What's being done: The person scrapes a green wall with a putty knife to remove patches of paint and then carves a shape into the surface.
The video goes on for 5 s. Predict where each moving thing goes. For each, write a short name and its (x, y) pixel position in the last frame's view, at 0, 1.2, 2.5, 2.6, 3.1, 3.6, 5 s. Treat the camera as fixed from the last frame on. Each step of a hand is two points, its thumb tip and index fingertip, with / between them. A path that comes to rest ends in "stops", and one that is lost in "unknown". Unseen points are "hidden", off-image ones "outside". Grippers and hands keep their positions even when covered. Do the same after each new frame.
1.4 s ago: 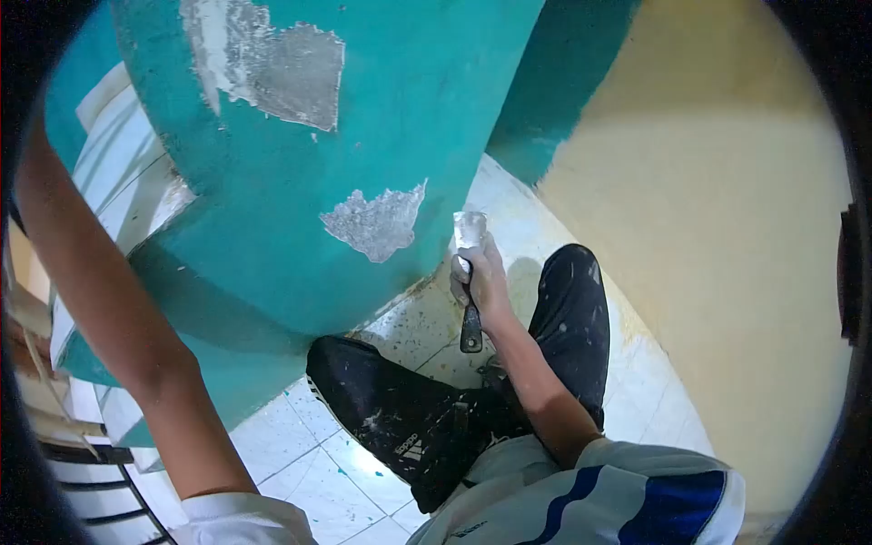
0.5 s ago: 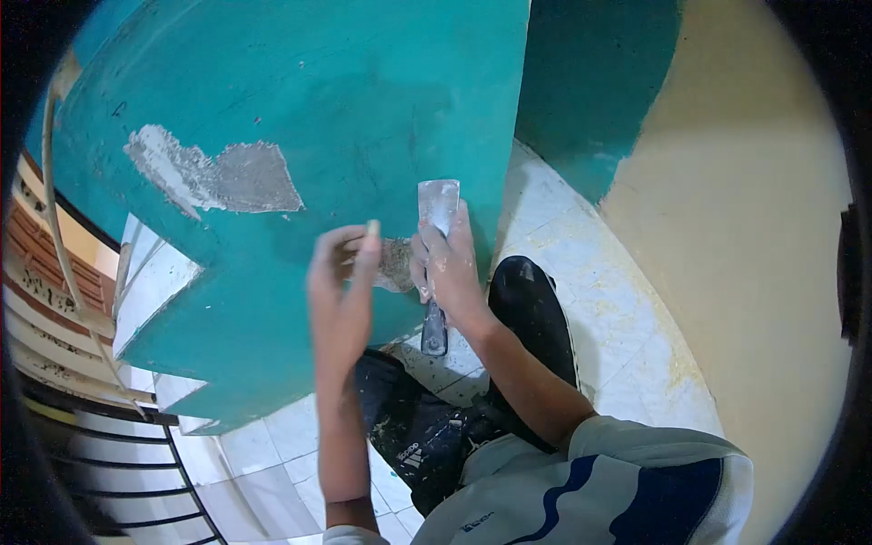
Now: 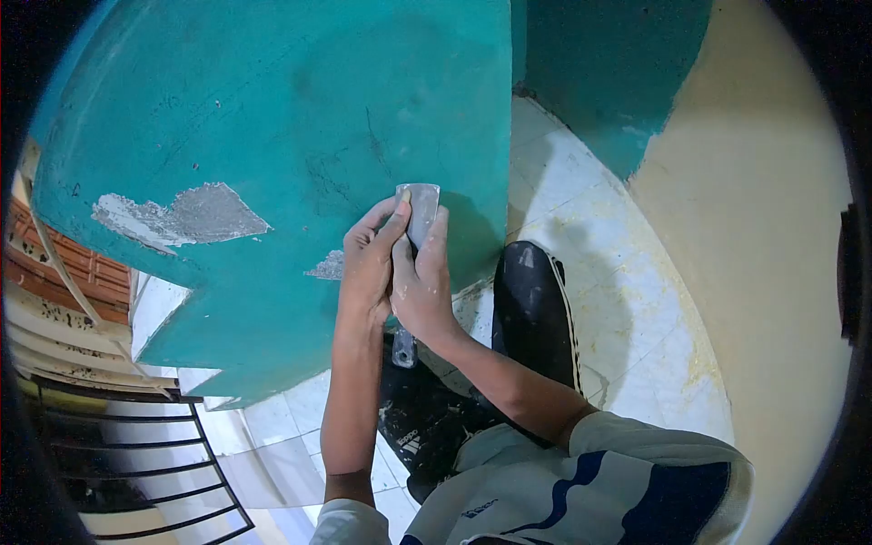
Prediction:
metal putty knife with black handle: (414, 256) (407, 247) (412, 270) (410, 268) (431, 260) (433, 256) (420, 264)
left hand: (402, 203)/(419, 200) (397, 217)/(412, 212) (395, 233)/(411, 226) (394, 231)/(409, 226) (418, 218)/(433, 216) (419, 214)/(433, 210) (407, 225)/(421, 216)
right hand: (399, 237)/(431, 203) (394, 245)/(423, 212) (399, 258)/(415, 231) (398, 257)/(416, 229) (419, 247)/(436, 225) (420, 242)/(437, 220) (406, 253)/(426, 226)

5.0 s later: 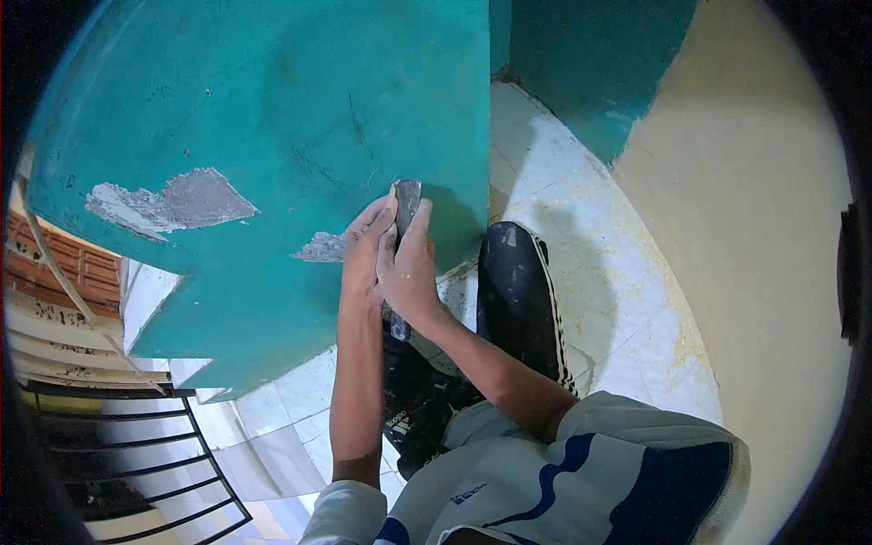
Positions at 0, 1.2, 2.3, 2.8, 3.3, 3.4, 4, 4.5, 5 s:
metal putty knife with black handle: (403, 243) (391, 250) (438, 257) (484, 241) (444, 236) (421, 237) (394, 235) (383, 243) (381, 241)
left hand: (390, 204)/(403, 196) (377, 210)/(388, 204) (349, 237)/(356, 235) (460, 243)/(443, 203) (405, 222)/(415, 209) (401, 224)/(421, 213) (377, 215)/(396, 212) (368, 215)/(386, 217) (366, 209)/(388, 211)
right hand: (389, 231)/(409, 205) (376, 236)/(419, 203) (425, 242)/(431, 227) (470, 226)/(470, 218) (438, 225)/(442, 203) (414, 227)/(419, 205) (384, 238)/(396, 205) (373, 236)/(381, 207) (371, 230)/(388, 199)

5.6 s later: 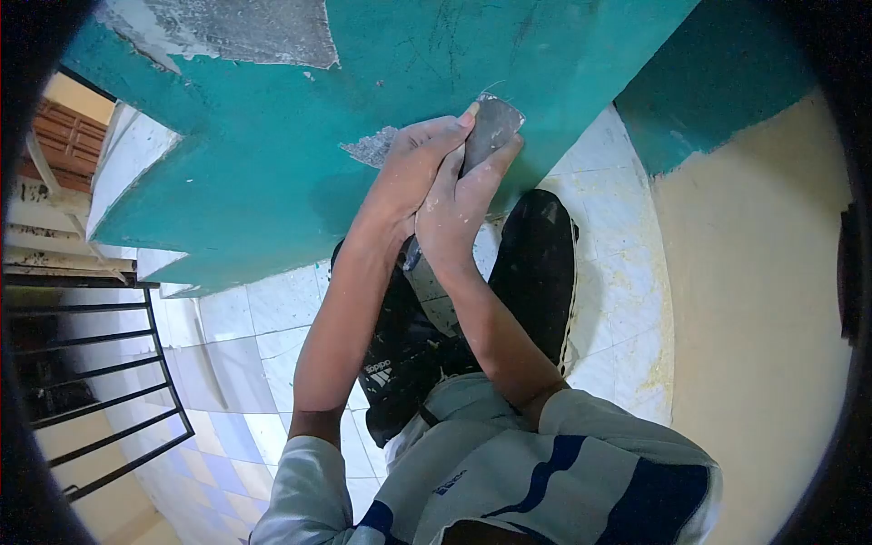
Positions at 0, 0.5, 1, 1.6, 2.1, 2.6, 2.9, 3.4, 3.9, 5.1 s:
metal putty knife with black handle: (466, 168) (468, 163) (473, 161) (496, 167) (496, 169) (499, 169) (491, 169) (483, 165) (479, 164) (547, 163)
left hand: (467, 117)/(479, 142) (469, 118)/(487, 134) (476, 109)/(491, 132) (495, 109)/(506, 143) (501, 105)/(506, 141) (505, 103)/(510, 140) (489, 112)/(503, 126) (496, 114)/(513, 124) (483, 131)/(501, 139) (498, 178)/(497, 155)
right hand: (459, 147)/(495, 118) (459, 146)/(499, 123) (465, 140)/(509, 116) (486, 138)/(520, 122) (491, 137)/(521, 120) (494, 137)/(524, 114) (489, 145)/(529, 120) (469, 154)/(513, 123) (467, 156)/(501, 124) (546, 144)/(555, 118)

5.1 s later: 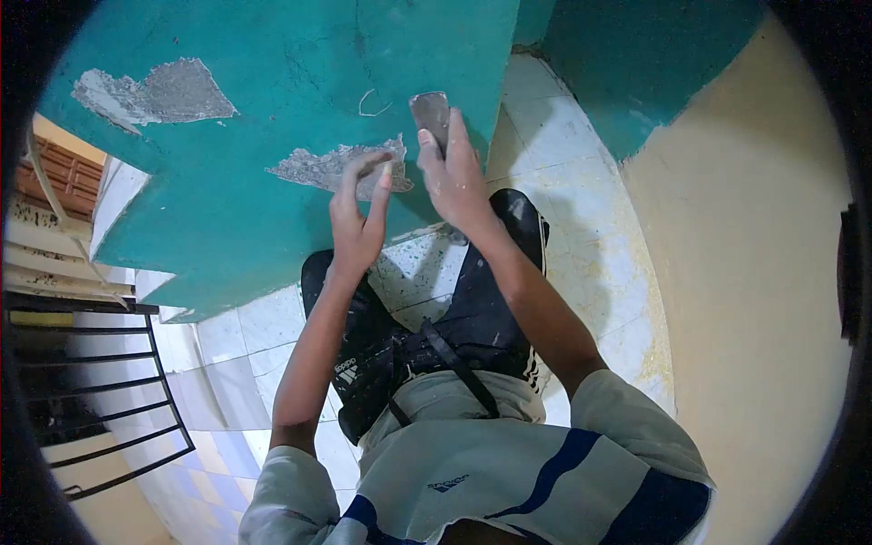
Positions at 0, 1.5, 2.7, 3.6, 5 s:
metal putty knife with black handle: (437, 153) (390, 167) (389, 178) (374, 179) (460, 246)
left hand: (384, 174)/(383, 154) (386, 129)/(391, 141) (377, 136)/(384, 151) (365, 138)/(374, 151) outside
right hand: (427, 135)/(443, 110) (380, 153)/(404, 128) (377, 156)/(413, 137) (363, 158)/(413, 135) (441, 237)/(438, 231)

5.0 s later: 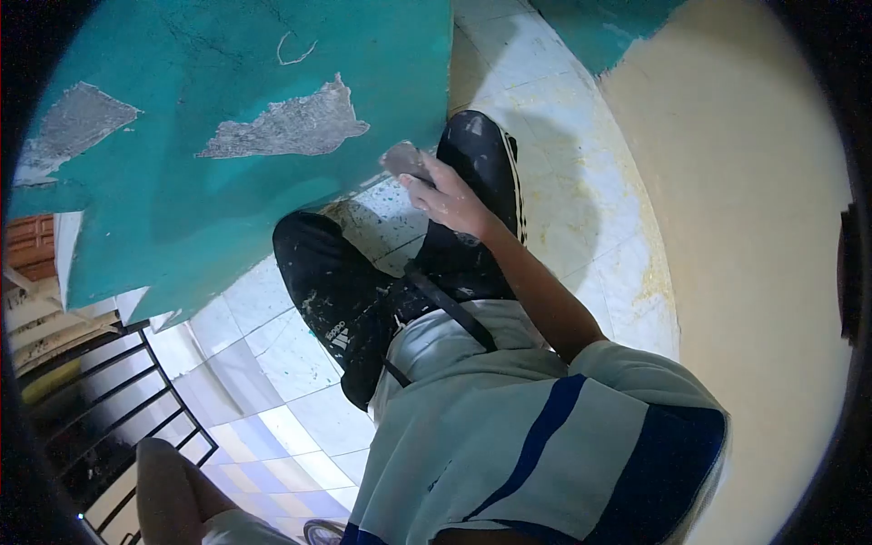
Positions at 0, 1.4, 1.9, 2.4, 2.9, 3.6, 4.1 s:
metal putty knife with black handle: (429, 185) (363, 83) (366, 77) (358, 101) (348, 109) (335, 114) (335, 109)
right hand: (406, 179)/(402, 172) (352, 78)/(342, 39) (362, 81)/(344, 42) (341, 95)/(365, 51) (327, 100)/(365, 56) (319, 102)/(359, 59) (319, 96)/(361, 57)

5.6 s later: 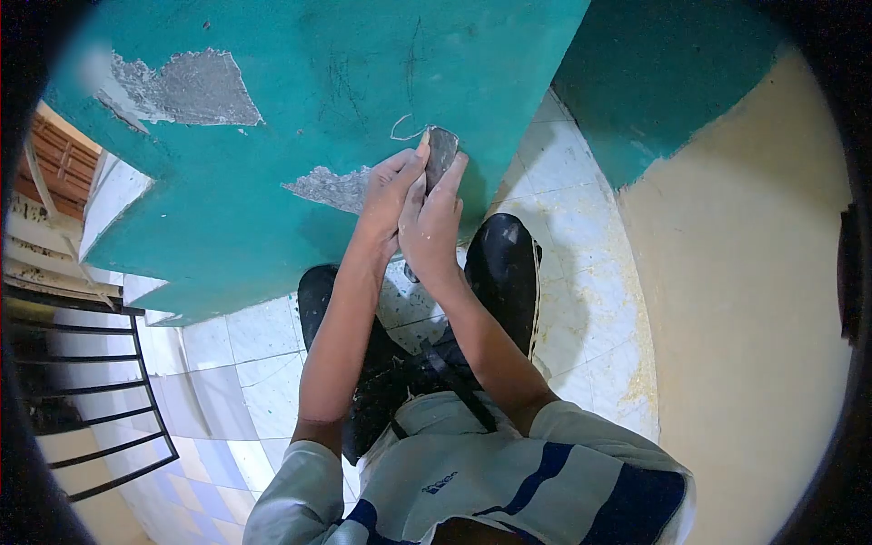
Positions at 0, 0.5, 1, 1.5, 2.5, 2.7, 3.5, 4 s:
metal putty knife with black handle: (429, 189) (426, 194) (425, 201) (455, 191) (460, 178) (430, 204) (485, 313) (464, 200)
left hand: (421, 152)/(433, 164) (418, 153)/(429, 173) (414, 158)/(422, 175) (320, 162)/(271, 146) (329, 136)/(265, 117) (328, 134)/(263, 119) (325, 149)/(273, 135) (321, 216)/(294, 180)
right hand: (419, 175)/(450, 148) (418, 179)/(439, 157) (414, 179)/(449, 150) (443, 175)/(461, 158) (450, 163)/(439, 160) (419, 187)/(421, 176) (475, 296)/(475, 280) (457, 186)/(461, 173)

